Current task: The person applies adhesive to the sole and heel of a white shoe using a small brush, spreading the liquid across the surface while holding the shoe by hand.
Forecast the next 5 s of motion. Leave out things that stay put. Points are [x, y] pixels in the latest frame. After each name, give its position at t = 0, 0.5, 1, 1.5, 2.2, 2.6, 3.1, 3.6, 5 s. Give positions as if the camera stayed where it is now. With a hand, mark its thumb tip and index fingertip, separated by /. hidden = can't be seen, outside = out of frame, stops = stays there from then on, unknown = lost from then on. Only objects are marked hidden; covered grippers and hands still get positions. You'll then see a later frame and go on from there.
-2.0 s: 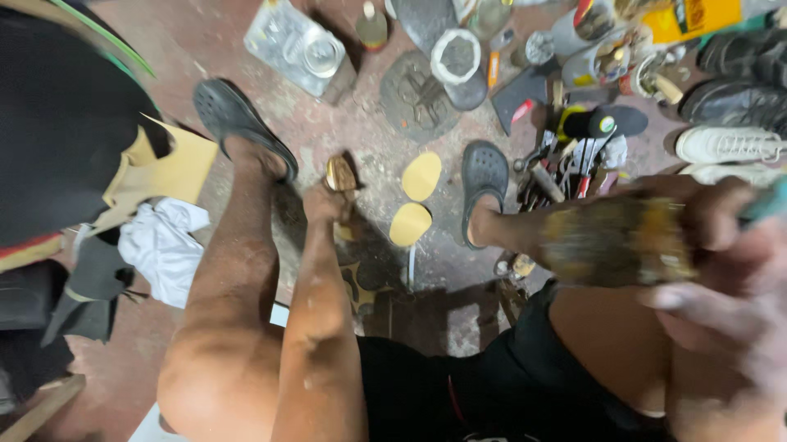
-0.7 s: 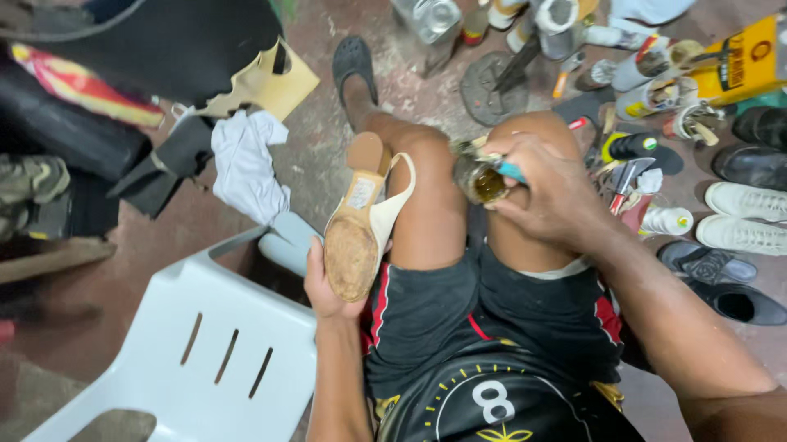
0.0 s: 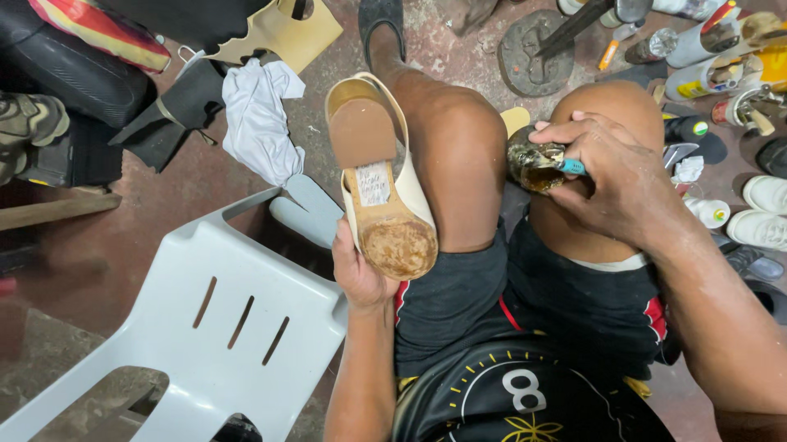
white slingback shoe: [380, 190] [389, 190] [360, 196] [369, 200] [368, 202] [406, 189] [376, 198] [385, 206] [382, 229]
glass glue jar: [536, 162] [535, 178] [528, 181] stops
teal-handled toothbrush: [569, 166] [560, 177] [640, 177] [550, 191] [604, 203] [748, 304] [678, 271] [592, 296] [557, 274]
left hand: [336, 227]/[371, 192] [348, 222]/[378, 187] [328, 227]/[348, 183] [332, 234]/[353, 183] [337, 224]/[365, 187] [377, 219]/[388, 166] [357, 235]/[358, 171] [371, 245]/[369, 180] [373, 272]/[383, 209]
right hand: [549, 187]/[559, 162] [544, 204]/[566, 171] [653, 209]/[652, 151] [568, 232]/[573, 230] [637, 216]/[605, 194] [771, 331]/[744, 294] [723, 286]/[680, 268] [601, 309]/[594, 276] [568, 289]/[577, 268]

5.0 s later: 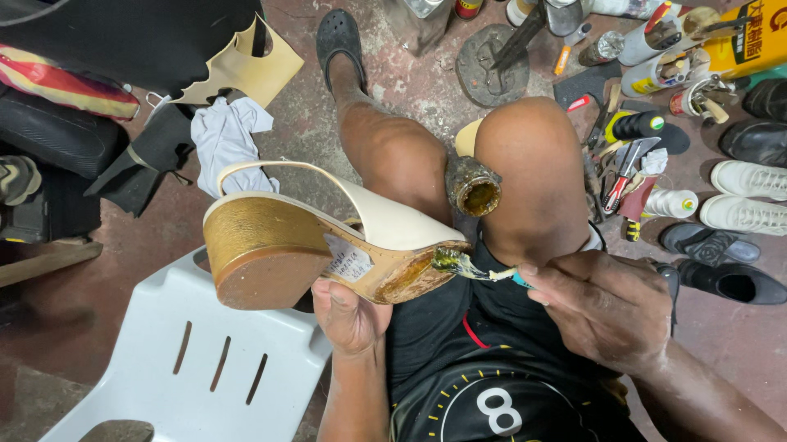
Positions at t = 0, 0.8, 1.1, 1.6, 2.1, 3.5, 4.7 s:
white slingback shoe: [342, 248] [350, 256] [350, 258] [356, 242] [366, 221] [361, 200] [359, 196]
teal-handled toothbrush: [516, 276] [507, 277] [503, 281] [490, 279] [481, 274] [496, 279] [468, 254]
left hand: [334, 293]/[342, 228] [350, 303]/[336, 236] [356, 302]/[340, 237] [356, 290]/[356, 228] [361, 270]/[360, 206] [349, 246]/[353, 201] [355, 248]/[358, 209]
right hand: [530, 289]/[532, 269] [520, 295]/[520, 265] [518, 295]/[515, 266] [508, 293]/[499, 266] [503, 286]/[488, 259] [518, 293]/[502, 268] [504, 269]/[481, 247]

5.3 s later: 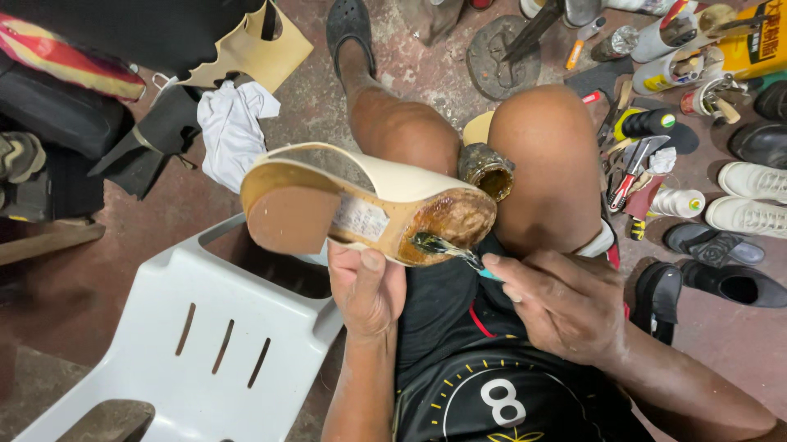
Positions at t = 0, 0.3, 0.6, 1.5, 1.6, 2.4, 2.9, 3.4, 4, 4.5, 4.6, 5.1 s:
white slingback shoe: [369, 211] [377, 227] [373, 236] [367, 251] [366, 254] [355, 244] [349, 222] [329, 226] [360, 206] [369, 206] [369, 207] [331, 208]
teal-handled toothbrush: [484, 269] [498, 270] [491, 266] [491, 242] [493, 245] [523, 245] [523, 259] [515, 274] [442, 267] [442, 269] [445, 277] [534, 210]
left hand: [374, 257]/[354, 193] [394, 265]/[361, 210] [396, 275]/[362, 224] [403, 276]/[368, 243] [405, 280]/[368, 243] [365, 280]/[334, 227] [337, 264]/[320, 201] [293, 247]/[309, 229] [317, 217]/[330, 213] [325, 215]/[339, 214] [322, 213]/[339, 210] [288, 217]/[313, 201]
right hand: [513, 278]/[499, 257] [525, 279]/[512, 257] [520, 277]/[506, 253] [519, 260]/[505, 237] [520, 261]/[508, 237] [533, 259]/[536, 231] [544, 270]/[537, 236] [537, 283]/[529, 250] [476, 273]/[447, 255] [471, 275]/[448, 259] [479, 284]/[455, 268] [566, 222]/[551, 190]

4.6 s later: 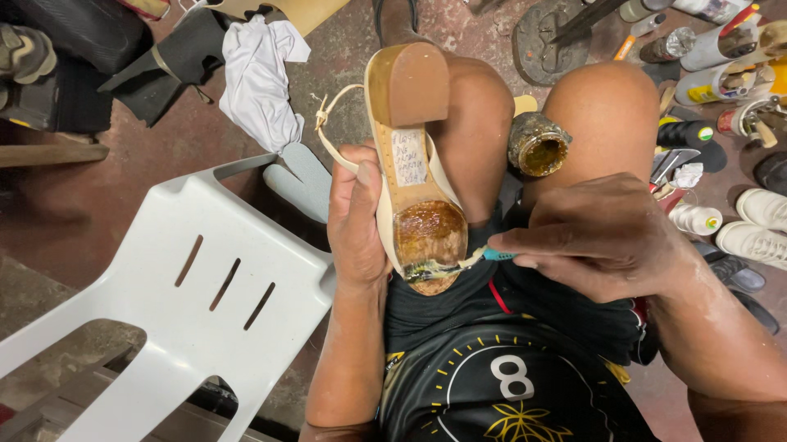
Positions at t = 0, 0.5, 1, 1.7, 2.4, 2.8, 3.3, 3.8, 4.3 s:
white slingback shoe: [413, 169] [365, 166] [381, 185] [404, 149] [422, 144] [422, 147] [431, 152] [421, 150] [405, 143]
teal-handled toothbrush: [488, 253] [596, 196] [556, 147] [783, 282] [511, 244] [521, 197] [503, 186] [494, 213] [491, 230]
left hand: [364, 168]/[381, 168] [320, 169]/[346, 156] [332, 190]/[364, 165] [350, 153]/[398, 121] [362, 137]/[414, 111] [363, 147]/[416, 119] [374, 150]/[420, 127] [367, 147]/[414, 126] [347, 142]/[399, 114]
right hand: [523, 264]/[504, 244] [629, 213]/[620, 177] [562, 187]/[582, 182] [700, 239]/[669, 228] [544, 254]/[526, 230] [539, 219]/[530, 174] [530, 203]/[517, 169] [525, 225]/[504, 198] [527, 242]/[503, 217]

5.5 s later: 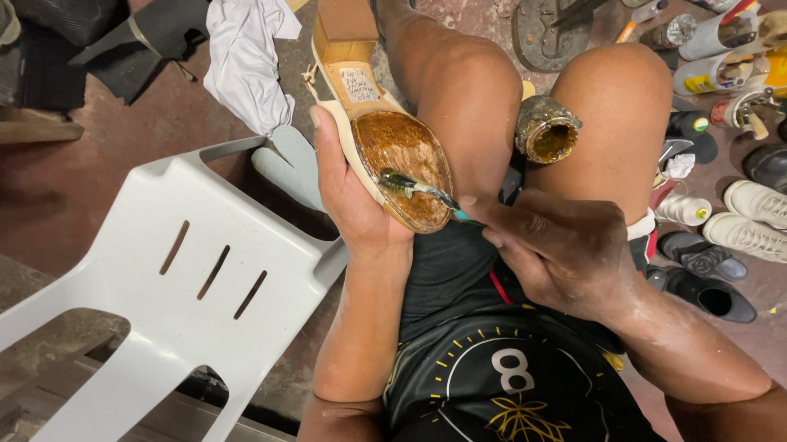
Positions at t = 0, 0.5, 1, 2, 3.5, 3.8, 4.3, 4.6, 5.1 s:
white slingback shoe: [373, 117] [361, 115] [358, 118] [367, 120] [368, 126] [362, 125] [355, 123] [356, 123] [346, 128]
teal-handled toothbrush: [459, 211] [465, 230] [476, 230] [481, 235] [515, 220] [478, 223] [470, 229] [448, 213] [502, 222]
left hand: [310, 120]/[356, 91] [297, 115]/[341, 94] [297, 120]/[342, 96] [306, 119]/[357, 95] [309, 122]/[363, 104] [305, 121]/[354, 104] [293, 136]/[337, 99] [298, 141]/[339, 101] [288, 128]/[335, 102]
right hand: [499, 235]/[472, 199] [491, 251]/[475, 221] [517, 249]/[490, 227] [520, 257]/[496, 232] [540, 249]/[536, 213] [507, 254]/[493, 221] [503, 248]/[484, 214] [479, 241]/[461, 206] [523, 247]/[514, 217]

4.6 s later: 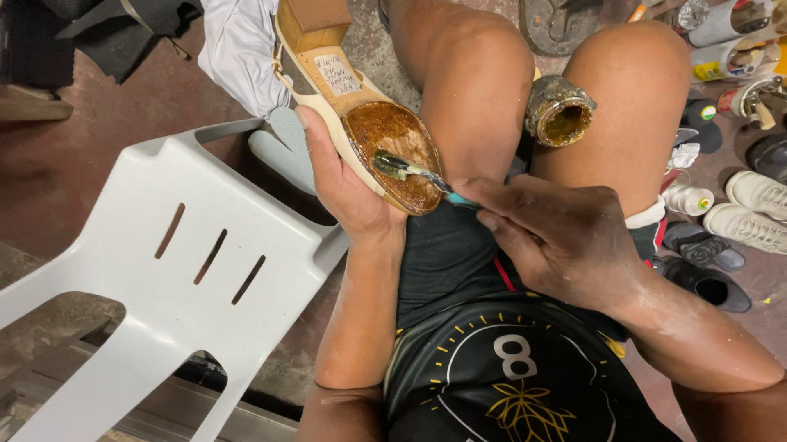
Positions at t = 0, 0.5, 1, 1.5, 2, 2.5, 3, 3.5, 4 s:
white slingback shoe: [357, 102] [346, 107] [352, 113] [343, 107] [373, 101] [407, 91] [408, 90] [410, 91] [404, 96]
teal-handled toothbrush: [453, 195] [510, 204] [478, 253] [620, 139] [654, 187] [630, 230] [514, 235] [541, 189] [536, 193]
left hand: [296, 121]/[338, 79] [285, 108]/[334, 79] [293, 111]/[345, 79] [286, 112]/[339, 60] [311, 108]/[372, 65] [334, 84]/[411, 55] [336, 87]/[419, 54] [332, 85]/[415, 63] [330, 95]/[411, 56]
right hand: [485, 224]/[467, 187] [531, 230]/[523, 198] [517, 274]/[493, 244] [668, 173]/[674, 164] [666, 194]/[646, 172] [666, 253]/[649, 211] [553, 259]/[529, 236] [588, 213]/[565, 192] [591, 226]/[570, 205]

